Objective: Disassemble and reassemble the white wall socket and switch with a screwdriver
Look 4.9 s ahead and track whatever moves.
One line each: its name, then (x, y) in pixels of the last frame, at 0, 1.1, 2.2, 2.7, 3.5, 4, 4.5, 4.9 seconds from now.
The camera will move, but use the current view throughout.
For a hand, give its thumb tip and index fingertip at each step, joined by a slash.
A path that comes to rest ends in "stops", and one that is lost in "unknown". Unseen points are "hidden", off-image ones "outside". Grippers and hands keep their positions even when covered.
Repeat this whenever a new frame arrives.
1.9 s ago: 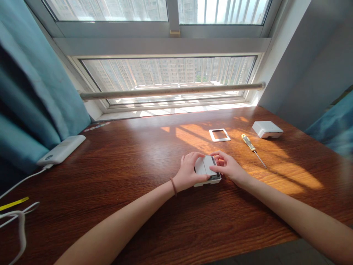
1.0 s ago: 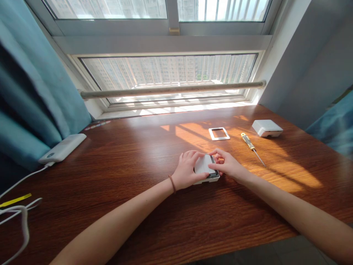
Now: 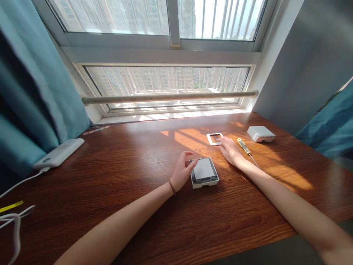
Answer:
white square switch cover frame: (215, 139) (203, 157) (204, 169) stops
left hand: (196, 159)/(195, 155) (200, 167)/(192, 149) (194, 183)/(191, 158) (196, 186)/(194, 158) (197, 187)/(193, 160) stops
right hand: (219, 147)/(215, 143) (209, 167)/(206, 164) (218, 183)/(212, 147) (218, 184)/(211, 149) (218, 184)/(207, 156) (219, 187)/(208, 154) stops

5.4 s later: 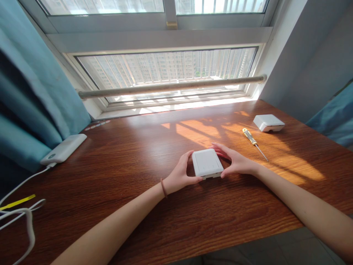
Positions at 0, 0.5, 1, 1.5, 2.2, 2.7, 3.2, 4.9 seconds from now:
white wall switch body: (207, 165) (208, 165) (207, 165) (207, 163) (208, 162) (266, 144) (304, 137) (292, 135)
white square switch cover frame: (207, 162) (207, 162) (207, 162) (207, 161) (208, 160) (268, 140) (309, 134) (293, 133)
left hand: (202, 180)/(196, 152) (201, 180)/(195, 152) (202, 180)/(194, 150) (200, 179)/(190, 147) (202, 178)/(188, 147) (252, 160)/(249, 147) (328, 163)/(296, 140) unknown
right hand: (223, 179)/(212, 144) (222, 176)/(211, 146) (224, 180)/(212, 144) (220, 176)/(215, 140) (222, 178)/(218, 138) (270, 158)/(272, 132) (305, 151)/(297, 130) (292, 144)/(296, 128)

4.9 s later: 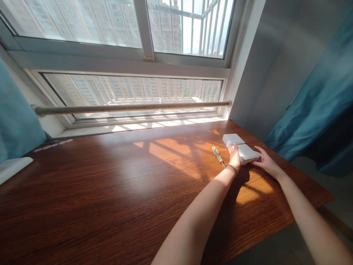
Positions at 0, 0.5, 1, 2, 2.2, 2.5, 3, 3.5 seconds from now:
yellow and black screwdriver: (220, 158) (220, 158) (210, 165) (174, 190) (171, 188) (166, 192) (186, 171) (226, 151)
right hand: (251, 161)/(254, 146) (252, 160)/(256, 145) (268, 153)/(269, 148) (178, 203)/(166, 202) (177, 205)/(164, 202) (175, 200)/(173, 190) (189, 177)/(189, 175) (225, 156)/(228, 156)

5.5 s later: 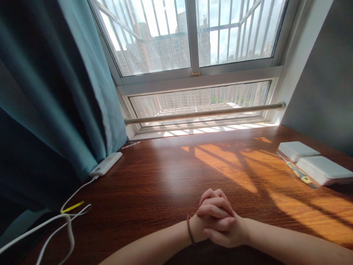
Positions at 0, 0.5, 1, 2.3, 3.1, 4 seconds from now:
yellow and black screwdriver: (295, 170) (295, 170) (295, 170) (295, 170) (263, 174) (250, 184)
right hand: (206, 235)/(197, 214) (209, 229)/(200, 214) (206, 237)/(202, 215) (266, 166)/(266, 163) (261, 173)/(261, 171) (248, 185)/(245, 180)

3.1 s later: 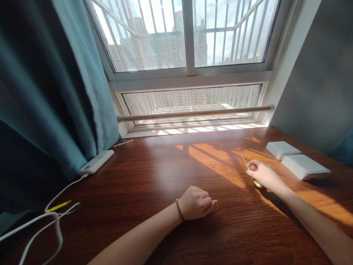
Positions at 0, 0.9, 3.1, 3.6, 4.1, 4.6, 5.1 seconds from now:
white wall switch body: (306, 168) (306, 168) (298, 165) (281, 162) (257, 156) (204, 173) (207, 178)
white square switch cover frame: (308, 164) (308, 164) (299, 163) (282, 159) (257, 153) (204, 170) (207, 174)
yellow and black screwdriver: (250, 169) (238, 179) (243, 185) stops
right hand: (250, 170)/(250, 169) (238, 181)/(235, 176) (324, 159)/(314, 167) unknown

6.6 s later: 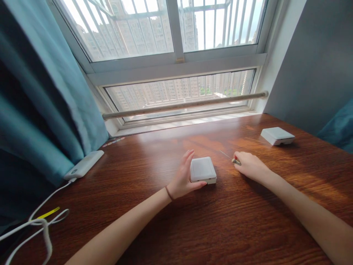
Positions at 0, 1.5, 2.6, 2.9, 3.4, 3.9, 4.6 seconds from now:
yellow and black screwdriver: (235, 160) (240, 159) (238, 158) (238, 155) (235, 160) (234, 159) (240, 181)
right hand: (237, 162)/(235, 162) (237, 155)/(238, 158) (235, 156)/(238, 157) (236, 159)/(236, 155) (233, 158)/(235, 158) (234, 156)/(236, 156) (232, 173)/(220, 174)

